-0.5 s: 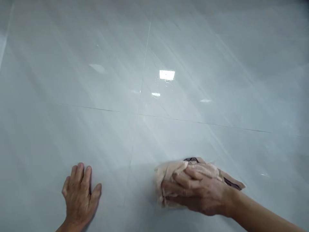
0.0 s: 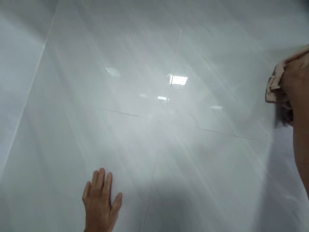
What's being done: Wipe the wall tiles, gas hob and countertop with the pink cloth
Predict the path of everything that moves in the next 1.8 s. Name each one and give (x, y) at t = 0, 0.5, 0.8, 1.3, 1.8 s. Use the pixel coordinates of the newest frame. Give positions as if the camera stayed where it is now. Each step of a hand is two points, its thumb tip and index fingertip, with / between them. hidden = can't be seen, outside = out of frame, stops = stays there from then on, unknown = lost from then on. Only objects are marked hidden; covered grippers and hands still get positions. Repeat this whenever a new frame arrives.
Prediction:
pink cloth: (199, 135) (178, 81) (116, 149) (119, 160) (121, 172)
left hand: (117, 190)/(110, 175) (116, 194)/(108, 178) (113, 202)/(106, 184) outside/(98, 212) outside/(79, 222)

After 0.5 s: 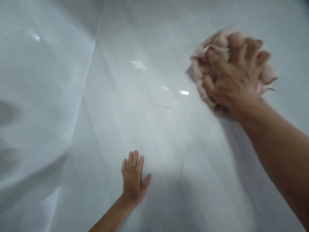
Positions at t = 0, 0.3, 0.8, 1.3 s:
pink cloth: (227, 70) (150, 134) (151, 144) (153, 154)
left hand: (147, 171)/(142, 158) (144, 177)/(140, 162) (134, 197)/(133, 182) (130, 205)/(122, 184)
right hand: (206, 71)/(217, 50) (142, 146)/(129, 136) unknown

